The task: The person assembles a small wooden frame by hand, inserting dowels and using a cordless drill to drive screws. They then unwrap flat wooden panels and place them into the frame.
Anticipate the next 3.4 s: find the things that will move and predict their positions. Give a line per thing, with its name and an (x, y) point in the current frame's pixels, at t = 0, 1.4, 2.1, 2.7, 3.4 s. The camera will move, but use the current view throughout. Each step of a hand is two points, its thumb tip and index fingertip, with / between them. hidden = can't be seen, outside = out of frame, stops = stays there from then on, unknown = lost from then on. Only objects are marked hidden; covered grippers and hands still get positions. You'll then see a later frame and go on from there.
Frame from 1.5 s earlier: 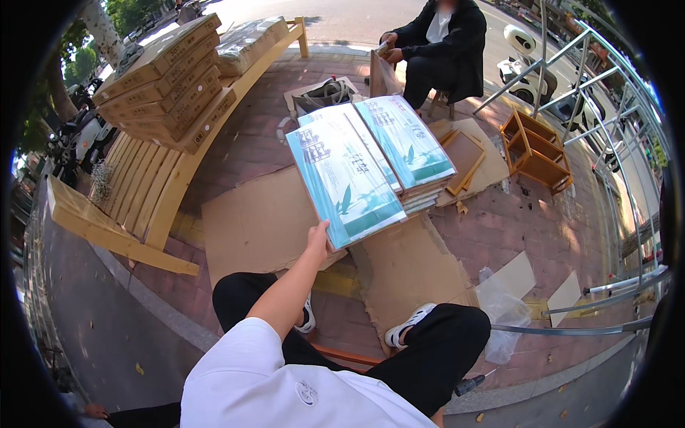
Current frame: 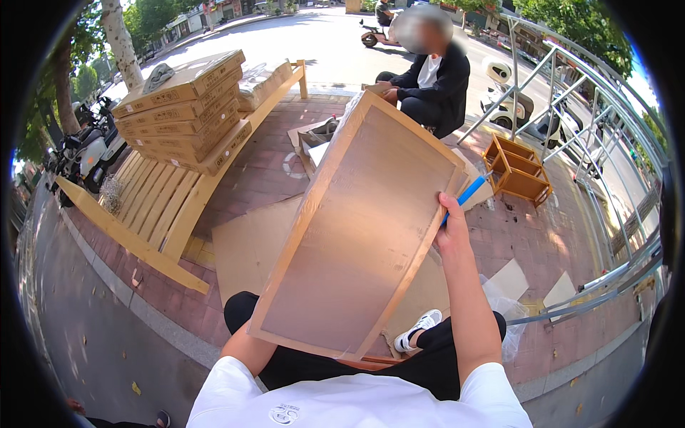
pack of wooden panels: (355, 225) (384, 275) (372, 273) (365, 274) (364, 271)
blue utility knife: (467, 195) (468, 267) (364, 260) (352, 262) (359, 263)
clear plastic wrap: (355, 225) (384, 277) (372, 274) (366, 275) (364, 272)
left hand: (308, 266)/(351, 267) (356, 272)/(337, 261) (361, 272)/(342, 268) stops
right hand: (439, 195)/(437, 189) (471, 269)/(466, 270) (380, 266)/(372, 253) (366, 268)/(363, 258) (381, 270)/(369, 258)

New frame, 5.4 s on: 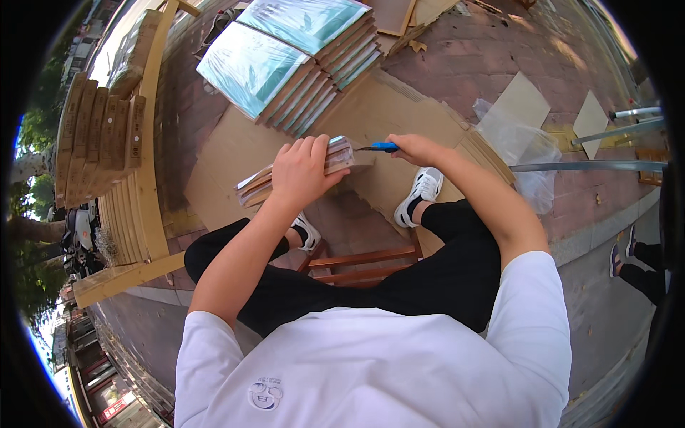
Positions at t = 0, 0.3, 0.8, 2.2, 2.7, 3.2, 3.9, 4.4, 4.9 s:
pack of wooden panels: (300, 173) (311, 153) (311, 158) (304, 167) (324, 164) (329, 161) (320, 155) stops
blue utility knife: (383, 148) (363, 132) (300, 152) (319, 153) (393, 138) (432, 136) (453, 139) (420, 138) (406, 137)
clear plastic wrap: (326, 163) (312, 158) (307, 164) (304, 169) (324, 165) (329, 162) (320, 155) stops
left hand: (343, 171)/(326, 139) (293, 163)/(270, 132) (259, 182)/(250, 160) (259, 188)/(254, 168) (256, 189)/(251, 169) (256, 188)/(252, 167) (368, 163)/(377, 139) (380, 154)/(375, 146) (378, 152)/(376, 142)
right hand: (391, 155)/(391, 146) (380, 138)/(380, 131) (321, 152)/(321, 147) (342, 151)/(336, 146) (416, 137)/(411, 133) (460, 137)/(457, 133) (461, 147)/(460, 140) (431, 147)/(429, 138) (420, 145)/(418, 137)

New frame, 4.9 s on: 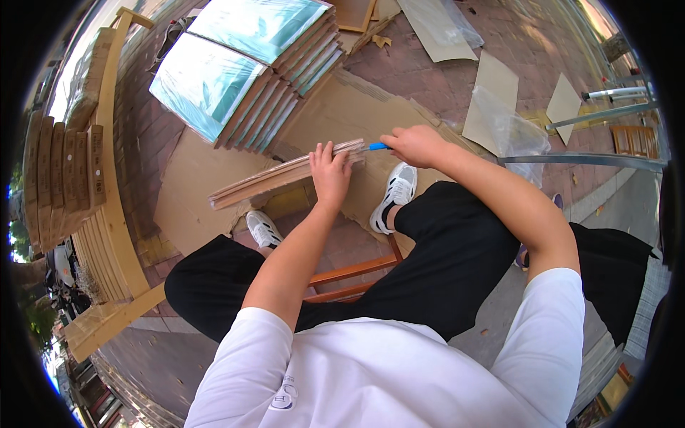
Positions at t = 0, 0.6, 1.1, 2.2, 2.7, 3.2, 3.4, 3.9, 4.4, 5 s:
pack of wooden panels: (287, 174) (288, 172) (288, 174) (272, 180) (288, 178) (239, 193) (284, 189) (277, 193) (272, 195) (274, 199)
blue utility knife: (377, 147) (450, 147) hidden hidden hidden hidden hidden hidden hidden hidden
clear plastic wrap: (287, 174) (288, 172) (288, 174) (272, 180) (288, 178) (244, 204) (287, 200) (281, 204) stops
left hand: (348, 163)/(345, 153) (347, 164)/(345, 154) (340, 164)/(339, 153) (245, 204)/(242, 191) (239, 211)/(220, 199) (207, 229)/(180, 201) (253, 223)/(228, 200) (257, 227)/(233, 207) (275, 217)/(245, 196) (268, 206)/(252, 197)
right hand: (393, 154)/(390, 145) (453, 151)/(455, 149) (431, 230)/(425, 228) (276, 179)/(263, 151) (271, 195)/(261, 185) (295, 188)/(286, 152) (319, 183)/(319, 149) (305, 179)/(312, 159) (310, 166)/(309, 158) (320, 168)/(319, 162)

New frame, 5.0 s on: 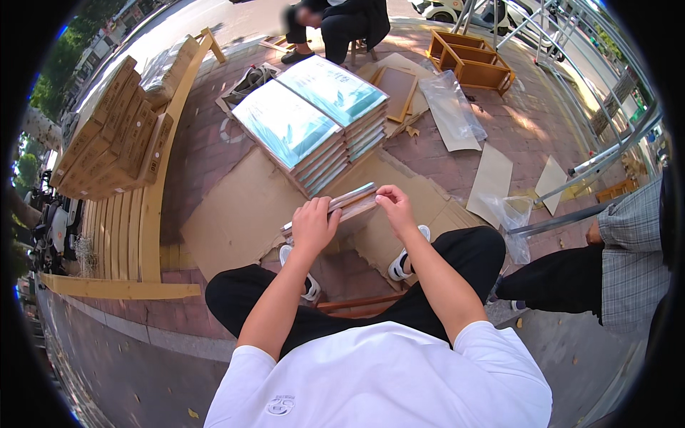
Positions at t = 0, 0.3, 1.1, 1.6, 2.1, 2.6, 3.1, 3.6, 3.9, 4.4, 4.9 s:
pack of wooden panels: (342, 211) (342, 209) (342, 210) (344, 211) (346, 211) (339, 203) (332, 191) (335, 190) (338, 190) (346, 204) (340, 195)
clear plastic wrap: (345, 215) (344, 214) (344, 217) (348, 215) (350, 218) (348, 216) (340, 208) (342, 209) (341, 216) (326, 249) (340, 242)
left hand: (340, 211)/(329, 203) (339, 208)/(329, 201) (338, 209)/(329, 201) (339, 210)/(331, 203) (339, 210)/(331, 201) (341, 211)/(326, 191) (334, 199)/(316, 179) (335, 198)/(316, 180) (334, 196)/(315, 179) (339, 204)/(330, 179) (320, 203)/(318, 170)
right hand: (377, 197)/(377, 194) (378, 195)/(378, 192) (376, 201)/(374, 195) (382, 202)/(380, 197) (384, 203)/(385, 201) (377, 194)/(379, 191) (371, 179)/(369, 176) (372, 178)/(372, 176) (368, 197)/(369, 193) (321, 291)/(318, 287) (287, 237)/(295, 228)

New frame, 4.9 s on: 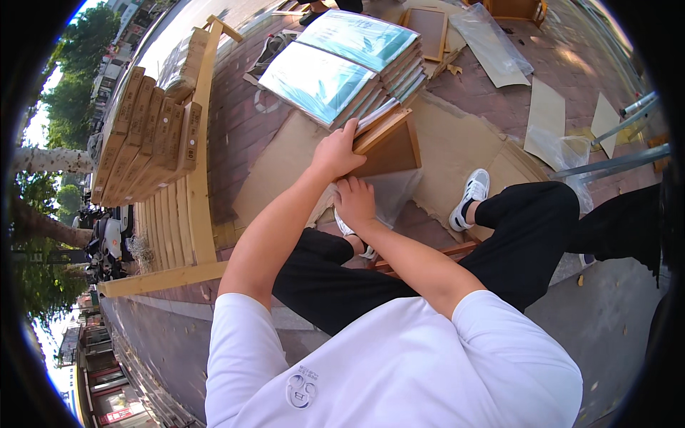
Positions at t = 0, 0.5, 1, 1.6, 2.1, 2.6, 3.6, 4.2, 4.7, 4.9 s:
pack of wooden panels: (381, 144) (362, 141) (350, 139) (355, 153) (357, 158) (362, 161) (399, 200) (396, 189) (408, 178) (414, 179)
clear plastic wrap: (390, 196) (402, 179) (408, 156) (394, 167) (401, 178) (404, 180) (385, 237) (390, 231) (398, 230) (407, 230)
left hand: (361, 157)/(353, 122) (345, 148)/(325, 137) (325, 149)/(321, 153) (340, 156)/(318, 158) (339, 160)/(316, 161) (337, 165)/(311, 163) (371, 226)/(368, 193) (373, 206)/(350, 182) (377, 223)/(348, 199) (377, 225)/(347, 199)
right hand: (333, 197)/(340, 187) (377, 212)/(372, 209) (410, 202)/(410, 200) (388, 183)/(388, 179) (393, 204)/(392, 201) (389, 208)/(393, 207) (441, 167)/(452, 173) (453, 169)/(448, 174) (460, 159)/(458, 163) (472, 160)/(469, 162)

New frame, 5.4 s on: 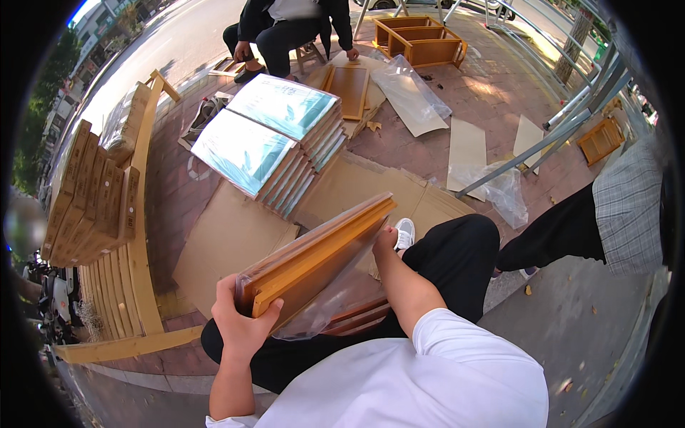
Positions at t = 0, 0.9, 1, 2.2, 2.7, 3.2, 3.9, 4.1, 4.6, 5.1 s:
pack of wooden panels: (316, 260) (313, 234) (312, 234) (297, 251) (293, 253) (294, 261) (292, 260) (305, 240) (318, 233) (332, 242)
clear plastic wrap: (326, 307) (325, 265) (324, 266) (320, 271) (333, 271) (342, 279) (336, 268) (328, 262) (338, 266) (347, 270)
left hand: (278, 301)/(247, 280) (266, 259)/(252, 235) (263, 261)/(251, 235) (309, 257)/(300, 241) (314, 255)/(306, 242) (306, 273)/(304, 252) (278, 279)/(271, 249) (293, 255)/(281, 235) (316, 244)/(305, 227) (331, 250)/(320, 232)
right hand: (386, 224)/(385, 227) (379, 224)/(378, 222) (377, 223)/(376, 222) (355, 231)/(352, 237) (367, 247)/(366, 251) (378, 275)/(377, 281) (373, 247)/(374, 251) (383, 197)/(388, 195) (357, 204)/(353, 197) (367, 203)/(367, 210)

